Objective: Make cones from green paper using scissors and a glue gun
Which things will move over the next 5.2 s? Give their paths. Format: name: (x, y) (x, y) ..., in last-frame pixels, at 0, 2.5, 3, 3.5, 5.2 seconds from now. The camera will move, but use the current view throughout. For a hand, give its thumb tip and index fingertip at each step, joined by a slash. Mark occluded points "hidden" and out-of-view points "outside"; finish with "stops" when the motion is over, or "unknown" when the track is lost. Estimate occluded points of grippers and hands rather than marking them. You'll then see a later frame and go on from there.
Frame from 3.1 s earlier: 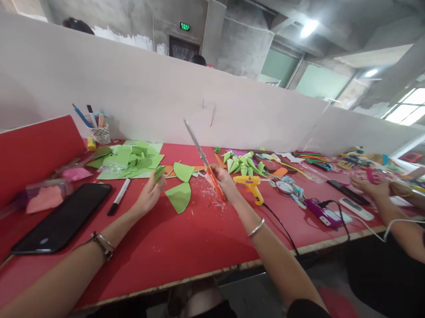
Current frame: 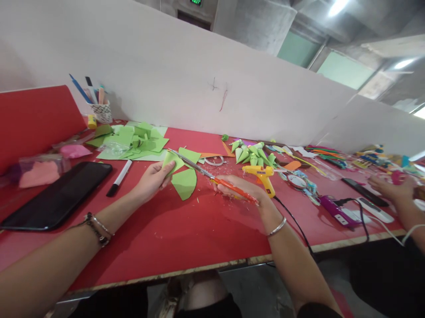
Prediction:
left hand: (173, 163)/(165, 178) (172, 160)/(173, 182) (173, 160)/(173, 181) (176, 164)/(171, 179) (171, 161)/(170, 171)

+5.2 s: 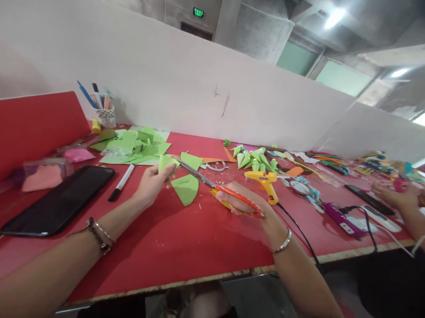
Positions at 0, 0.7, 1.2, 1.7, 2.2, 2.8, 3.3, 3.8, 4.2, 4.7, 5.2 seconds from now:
scissors with orange and yellow handles: hidden (216, 185) (214, 181) (211, 178) (207, 181) (202, 182) (203, 180) stops
green paper piece: (167, 164) (168, 164) (170, 164) (181, 182) (182, 192) (185, 199) (185, 199) (188, 196) (185, 191) (183, 187) (182, 198)
left hand: (174, 165)/(173, 176) (175, 166)/(173, 177) (177, 167)/(175, 178) (189, 183)/(185, 189) (184, 183)/(189, 181) (185, 184)/(186, 183) unknown

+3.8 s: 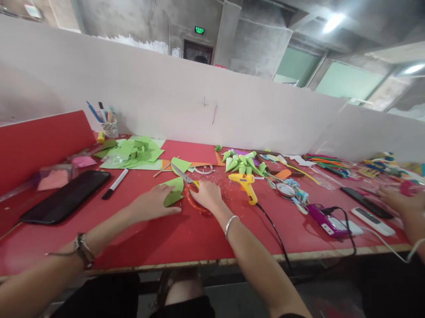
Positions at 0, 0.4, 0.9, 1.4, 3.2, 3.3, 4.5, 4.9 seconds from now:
scissors with orange and yellow handles: (189, 181) (190, 179) (191, 181) (191, 181) (114, 169) stops
green paper piece: (172, 197) (170, 192) (167, 188) (163, 197) hidden (159, 181) (179, 180) (176, 179)
left hand: (176, 203)/(174, 187) (172, 198)/(169, 194) (171, 192)/(170, 194) (175, 198)/(172, 205) (164, 179)/(165, 175) (165, 181)/(163, 173) (177, 181)/(178, 192) (176, 180)/(175, 192)
right hand: (189, 189)/(198, 188) (191, 188)/(200, 187) (191, 189)/(201, 189) (191, 189)/(200, 188) (109, 161)/(113, 165) (118, 156)/(125, 161) (186, 182)/(178, 174) (185, 182)/(180, 180)

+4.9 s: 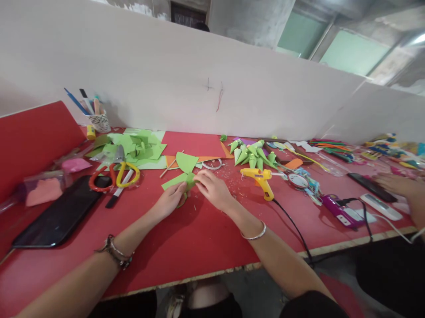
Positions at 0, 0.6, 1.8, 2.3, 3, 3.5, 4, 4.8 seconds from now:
green paper piece: (188, 180) (186, 181) (183, 176) (180, 174) (180, 176) (184, 178) stops
yellow glue gun: (260, 178) (260, 178) (260, 178) (260, 158) (224, 165) (213, 171) (210, 174) (214, 169)
left hand: (189, 182)/(189, 196) (192, 184)/(187, 201) (185, 180)/(185, 190) (183, 180)/(183, 185) (183, 186)/(186, 182) (184, 190)/(190, 183) (185, 192)/(192, 187) (186, 190)/(191, 187)
right hand: (199, 184)/(193, 181) (195, 189)/(194, 188) (262, 177)/(261, 170) (261, 162)/(260, 161) (217, 176)/(223, 172) (211, 182)/(216, 181) (212, 184)/(214, 183) (222, 180)/(218, 176)

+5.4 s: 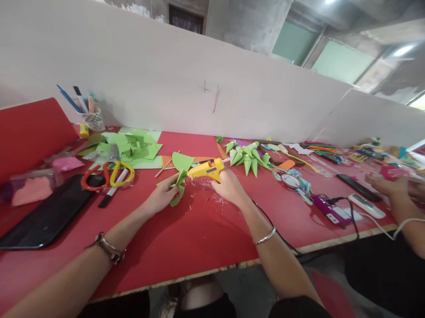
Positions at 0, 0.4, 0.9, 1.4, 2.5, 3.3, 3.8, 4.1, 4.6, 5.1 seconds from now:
yellow glue gun: (209, 169) (212, 167) (207, 172) (207, 172) (210, 170) (209, 171) (213, 167) (217, 165) (236, 163) (238, 172)
right hand: (216, 180)/(212, 175) (218, 178)/(215, 174) (215, 181)/(210, 173) (212, 182)/(208, 171) (217, 180)/(212, 170) (216, 182)/(207, 173) (219, 179)/(213, 170) (219, 174)/(217, 167) (233, 170)/(234, 169) (235, 177)/(235, 172)

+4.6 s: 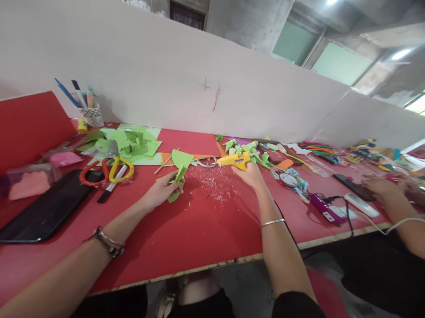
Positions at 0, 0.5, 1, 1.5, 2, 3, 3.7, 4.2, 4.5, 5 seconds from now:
green paper piece: (180, 174) (181, 174) (180, 172) (184, 173) (190, 179) (194, 181) (193, 180) (194, 181) (194, 177) (195, 175)
yellow glue gun: (236, 161) (237, 169) (239, 174) stops
left hand: (182, 184)/(187, 180) (181, 185)/(186, 181) (181, 183)/(185, 178) (184, 187)/(188, 180) (187, 191)/(192, 188) (192, 190)/(189, 202) (191, 186)/(184, 198) (191, 191)/(187, 200) (190, 186)/(186, 196) (187, 182)/(183, 191)
right hand: (232, 167)/(234, 167) (234, 175)/(234, 170) (260, 155)/(268, 143) (217, 169)/(218, 158) (196, 183)/(195, 179) (196, 181)/(199, 180) (199, 177)/(201, 165) (196, 182)/(195, 167) (203, 174)/(199, 165) (203, 174)/(201, 162)

